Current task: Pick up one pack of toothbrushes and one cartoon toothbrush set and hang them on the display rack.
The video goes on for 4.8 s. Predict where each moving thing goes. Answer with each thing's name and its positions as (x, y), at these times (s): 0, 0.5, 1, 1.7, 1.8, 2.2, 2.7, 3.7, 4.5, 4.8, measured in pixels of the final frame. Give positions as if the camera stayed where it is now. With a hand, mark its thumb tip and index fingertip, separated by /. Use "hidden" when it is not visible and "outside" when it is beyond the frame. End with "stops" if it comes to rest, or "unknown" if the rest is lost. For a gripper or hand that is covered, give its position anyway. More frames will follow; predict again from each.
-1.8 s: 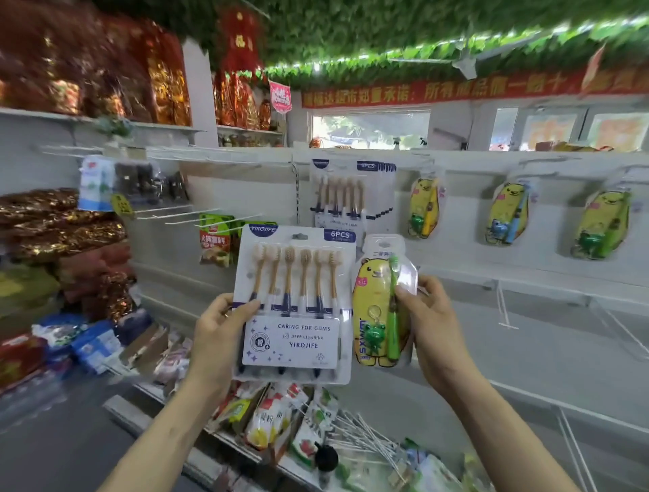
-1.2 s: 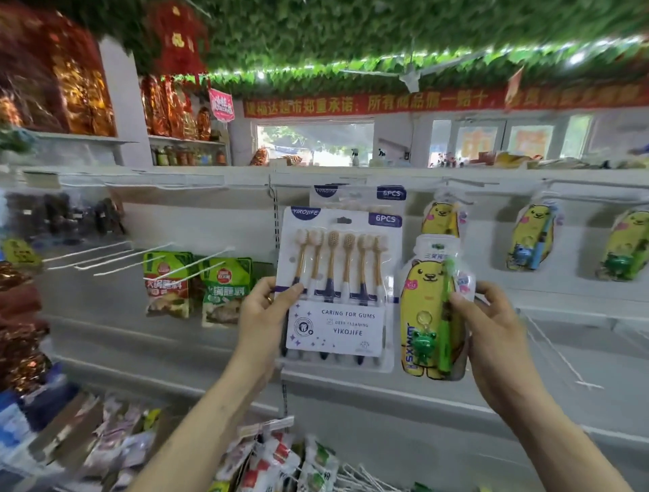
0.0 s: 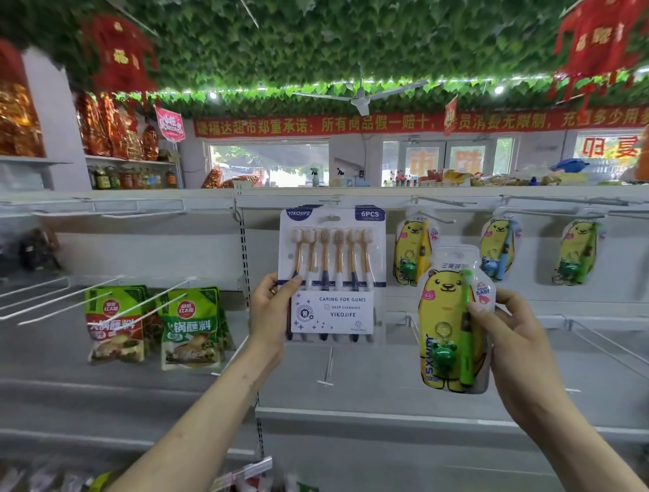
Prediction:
cartoon bear set with green toothbrush: (455, 321) (464, 333) (481, 361) outside outside outside outside (593, 249) stops
left hand: (299, 281)/(295, 286) (295, 279)/(295, 280) (296, 310)/(287, 293) outside outside outside outside (578, 247)/(572, 257) outside outside
right hand: (476, 302)/(475, 292) (484, 313)/(482, 305) (504, 346)/(503, 336) outside outside outside outside (612, 240)/(606, 242) outside outside

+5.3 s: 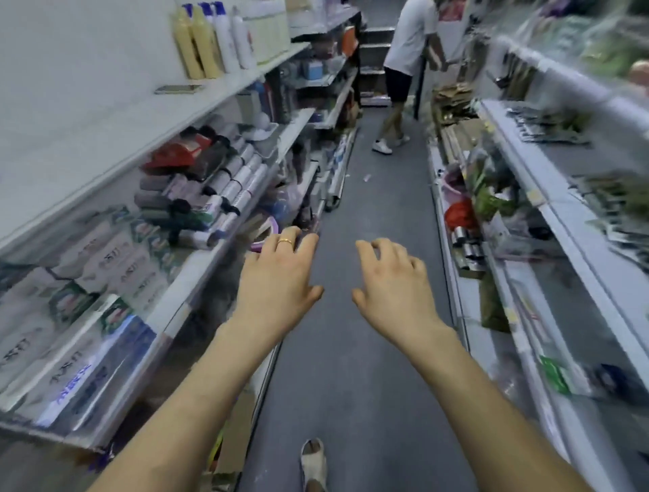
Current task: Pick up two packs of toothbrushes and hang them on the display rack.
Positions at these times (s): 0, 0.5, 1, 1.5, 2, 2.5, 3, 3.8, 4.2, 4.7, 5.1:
white six-pack of toothbrushes: hidden hidden hidden hidden (536, 121) (536, 121) (536, 121) (536, 121) (533, 124) (513, 125) (509, 126)
left hand: (320, 292)/(310, 243) (411, 205)/(412, 172) (472, 179)/(480, 161) (475, 143)/(480, 132) (458, 111)/(466, 101) (479, 106)/(486, 98) (497, 111)/(503, 109) (508, 118)/(524, 112) (512, 121)/(529, 115) (494, 124)/(507, 119) (498, 118)/(506, 118)
right hand: (357, 289)/(360, 247) (444, 209)/(461, 184) (510, 191)/(532, 177) (509, 159)/(523, 151) (482, 125)/(497, 119) (496, 119)/(511, 116) (522, 129)/(538, 133) (529, 125)/(546, 127) (531, 126)/(548, 127) (535, 127)/(551, 132) (534, 123)/(551, 134)

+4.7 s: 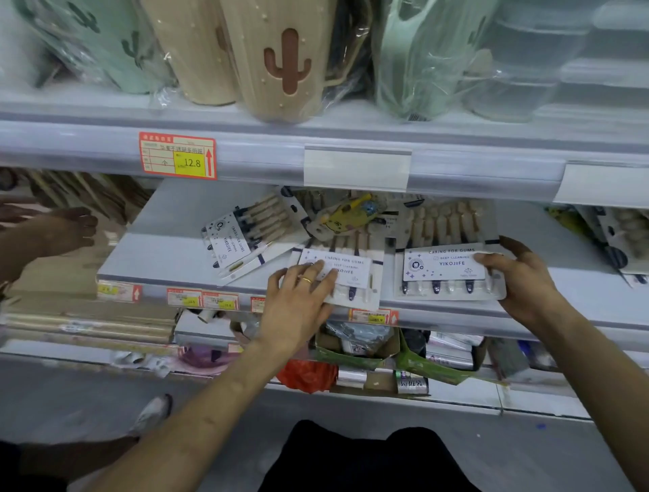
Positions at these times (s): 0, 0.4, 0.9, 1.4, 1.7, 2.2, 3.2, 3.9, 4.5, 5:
white six-pack of toothbrushes: (447, 251) (448, 250) (452, 258) (460, 282) (461, 310) (582, 360) outside hidden hidden hidden
white six-pack of toothbrushes: (342, 264) (343, 274) (345, 276) (337, 290) (332, 319) (414, 348) outside outside hidden hidden
left hand: (326, 302)/(327, 271) (326, 291)/(303, 266) (332, 278)/(321, 262) (318, 284)/(316, 265) (312, 313)/(304, 300) (398, 353)/(391, 339) outside outside unknown
right hand: (475, 255)/(489, 234) (470, 253)/(484, 235) (478, 267)/(486, 252) (499, 306)/(504, 286) (503, 341)/(505, 319) outside outside unknown

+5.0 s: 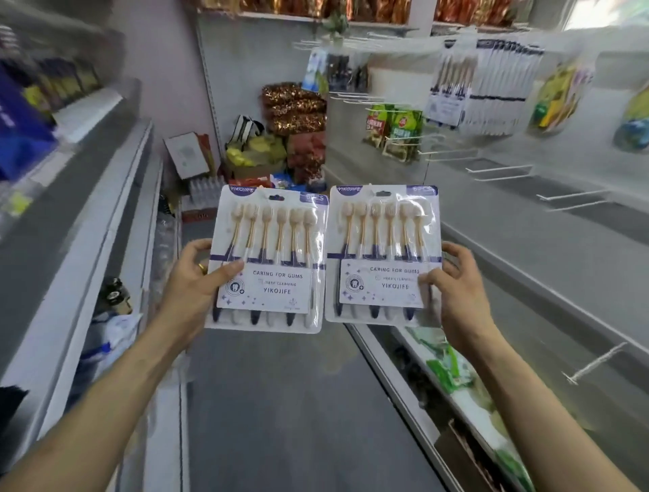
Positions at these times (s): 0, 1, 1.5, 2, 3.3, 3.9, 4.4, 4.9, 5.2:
white six-pack of toothbrushes: (383, 255) (421, 146) (449, 122) (469, 107) (485, 107) (488, 98) stops
white six-pack of toothbrushes: (268, 259) (325, 124) (356, 99) (374, 96) (389, 103) (381, 105) (383, 151) (380, 188) (395, 188)
left hand: (241, 262)/(223, 243) (310, 120)/(308, 111) (342, 95)/(342, 87) (360, 94)/(362, 86) (373, 102)/(378, 92) (365, 98)/(376, 98) (369, 149)/(373, 140) (373, 174)/(374, 175) (387, 172)/(389, 174)
right hand: (425, 280)/(434, 248) (403, 138)/(415, 117) (422, 117)/(436, 96) (437, 105)/(455, 84) (450, 110)/(467, 92) (451, 119)/(467, 111) (410, 160)/(415, 155) (403, 191)/(403, 188) (418, 190)/(418, 188)

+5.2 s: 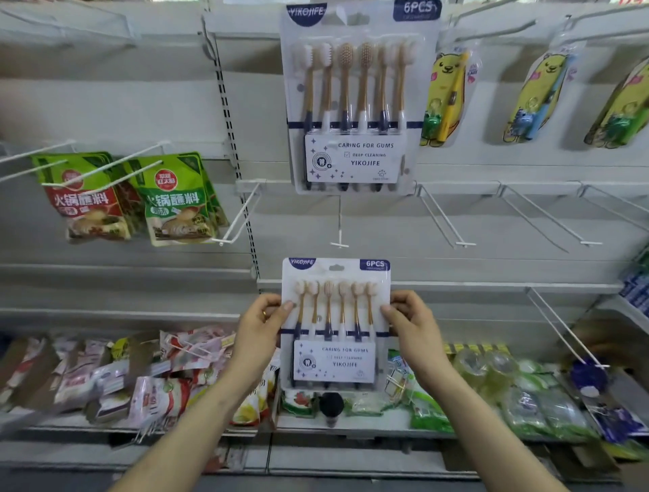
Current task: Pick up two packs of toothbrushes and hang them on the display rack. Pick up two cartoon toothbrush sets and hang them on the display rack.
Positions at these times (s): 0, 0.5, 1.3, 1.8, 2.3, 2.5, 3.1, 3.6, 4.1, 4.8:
white six-pack of toothbrushes: (336, 325) (343, 298) (338, 251) (340, 228) (339, 226) (339, 226) hidden hidden hidden hidden
left hand: (288, 304)/(290, 304) (301, 278)/(300, 283) (305, 240)/(305, 245) (305, 217)/(307, 222) (309, 248)/(303, 242) (362, 280)/(354, 265) outside outside outside outside
right hand: (386, 306)/(382, 302) (389, 280)/(387, 275) (375, 245)/(375, 245) (372, 223)/(371, 223) (381, 238)/(384, 235) (416, 269)/(418, 256) outside outside outside outside

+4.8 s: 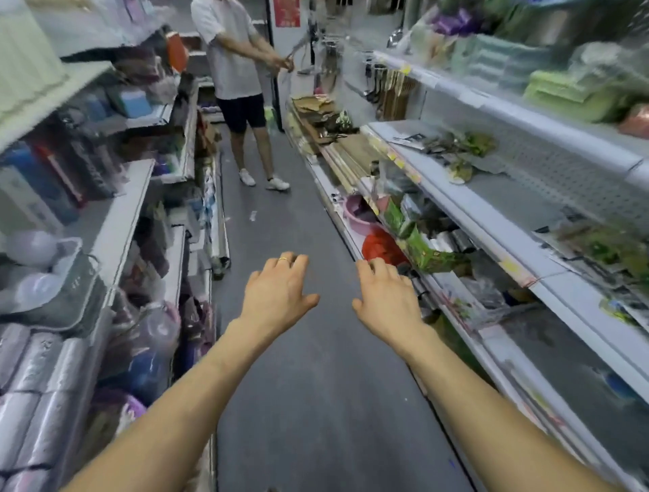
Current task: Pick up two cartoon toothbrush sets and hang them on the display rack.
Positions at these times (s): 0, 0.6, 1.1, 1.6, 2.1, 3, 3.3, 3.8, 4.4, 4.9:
cartoon bear set with yellow toothbrush: (459, 170) (459, 170) (459, 170) (459, 170) (459, 168) (438, 164) (423, 163) (412, 160) (399, 153) (408, 157)
left hand: (318, 295)/(303, 262) (358, 180)/(358, 160) (378, 152)/(382, 140) (401, 146)/(411, 137) (415, 150)/(425, 142) (428, 153)/(444, 143) (423, 155)/(434, 153) (410, 150)/(411, 149) (398, 144)/(400, 143) (408, 147)/(409, 146)
right hand: (357, 301)/(361, 272) (381, 191)/(391, 175) (400, 163)/(412, 153) (417, 163)/(434, 158) (449, 170)/(465, 171) (437, 168)/(450, 155) (430, 162)/(437, 147) (433, 160)/(445, 148) (440, 168)/(456, 163) (440, 173)/(451, 170)

